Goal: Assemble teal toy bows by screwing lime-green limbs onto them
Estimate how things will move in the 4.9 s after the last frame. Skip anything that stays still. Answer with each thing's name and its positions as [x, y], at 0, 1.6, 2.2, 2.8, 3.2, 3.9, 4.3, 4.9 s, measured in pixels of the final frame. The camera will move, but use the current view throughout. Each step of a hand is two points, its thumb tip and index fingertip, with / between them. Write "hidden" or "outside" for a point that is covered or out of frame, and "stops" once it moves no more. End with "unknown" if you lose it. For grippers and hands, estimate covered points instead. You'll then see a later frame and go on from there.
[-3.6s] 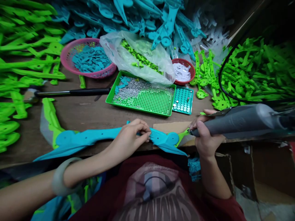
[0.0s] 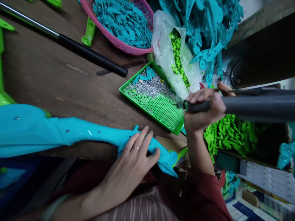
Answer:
teal toy bow with lime-green limbs: [129, 142] [124, 140] [127, 156] [148, 176] [159, 190] [157, 179] [156, 175] [150, 185]
gray electric screwdriver: [242, 106] [219, 198] [271, 167] stops
left hand: [148, 155]/[156, 149] [146, 145]/[149, 141] [145, 159]/[140, 152] [157, 181]/[158, 176] [163, 198]/[169, 194] [157, 186]/[159, 175] [155, 183]/[158, 172] [151, 195]/[152, 177]
right hand: [215, 94]/[216, 85] [172, 176]/[175, 153] [193, 184]/[213, 176] [167, 178]/[168, 166] [171, 188]/[175, 178] [165, 188]/[168, 171] [161, 184]/[166, 170] [179, 188]/[175, 180]

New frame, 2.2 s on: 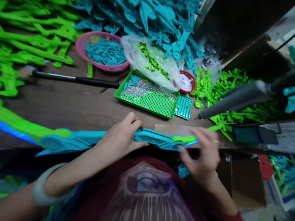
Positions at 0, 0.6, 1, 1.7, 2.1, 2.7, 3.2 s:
teal toy bow with lime-green limbs: [129, 138] [145, 146] [153, 152] [152, 147] [152, 146] [150, 154] [148, 174]
left hand: [145, 139]/[138, 134] [151, 147]/[152, 144] [155, 155]/[159, 151] [152, 151]/[154, 144] [153, 151]/[155, 144] [152, 161]/[153, 150] [149, 179]/[151, 171]
right hand: [181, 143]/[191, 128] [163, 147]/[163, 139] [168, 153]/[168, 144] [161, 153]/[162, 141] [160, 153]/[161, 141] [173, 152]/[170, 147] [167, 174]/[169, 169]

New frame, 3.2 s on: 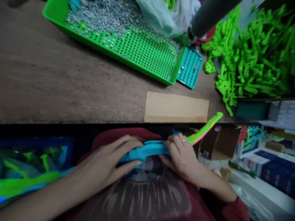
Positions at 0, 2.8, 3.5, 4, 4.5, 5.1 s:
teal toy bow with lime-green limbs: [138, 152] [149, 164] [152, 165] [148, 167] [151, 152] [144, 161]
left hand: [139, 159]/[143, 148] [149, 163]/[151, 164] [154, 167]/[155, 161] [147, 174]/[151, 161] [154, 162]/[154, 148] [146, 170]/[141, 163]
right hand: [162, 152]/[164, 145] [171, 165]/[171, 163] [163, 166]/[161, 153] [154, 174]/[153, 159] [161, 161]/[157, 145] [149, 169]/[151, 158]

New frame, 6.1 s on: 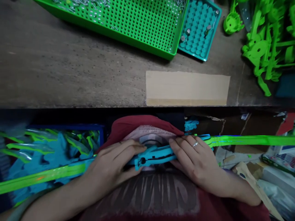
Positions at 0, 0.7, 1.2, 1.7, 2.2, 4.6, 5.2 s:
teal toy bow with lime-green limbs: [144, 158] [147, 143] [145, 141] [133, 108] [114, 82] [119, 82] [115, 92]
left hand: [141, 164]/[144, 151] [144, 151]/[147, 137] [151, 141]/[152, 136] [144, 108]/[140, 99] [142, 99]/[144, 81] [135, 93]/[143, 79] [177, 106]/[185, 99]
right hand: [172, 155]/[169, 142] [161, 151]/[159, 135] [156, 147]/[157, 139] [175, 123]/[175, 106] [224, 3]/outside unknown

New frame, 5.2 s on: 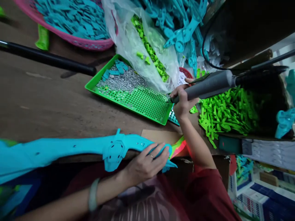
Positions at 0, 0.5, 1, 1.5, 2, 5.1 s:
teal toy bow with lime-green limbs: [115, 149] [114, 149] [114, 149] [115, 150] [116, 151] outside
gray electric screwdriver: [205, 87] [204, 81] [235, 142] [243, 149] [251, 156] [236, 118]
left hand: [163, 161]/[169, 154] [164, 163]/[168, 155] [160, 160]/[165, 161] [159, 164]/[163, 164] [141, 182]/[155, 179] [99, 204]/[111, 180]
right hand: [180, 87]/[185, 82] [180, 82]/[184, 80] [210, 137]/[221, 126] unknown

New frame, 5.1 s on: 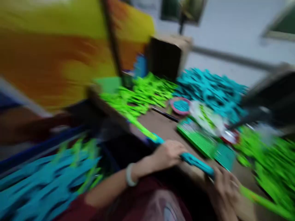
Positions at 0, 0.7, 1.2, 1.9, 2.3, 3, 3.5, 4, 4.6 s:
teal toy bow with lime-green limbs: [184, 157] [199, 154] [199, 153] [199, 167] [195, 167] [191, 170] [186, 161] [177, 155] [179, 157]
hammer with black grip: [161, 113] [161, 113] [161, 113] [161, 113] [161, 113] [161, 113] [167, 116] [181, 120] [180, 143]
left hand: [187, 164]/[190, 159] [197, 157]/[198, 154] [195, 157]/[199, 154] [195, 173]/[198, 167] [196, 174]/[199, 170] [187, 189]/[186, 187] [158, 148]/[162, 159] [152, 142]/[152, 149] [153, 142]/[153, 148]

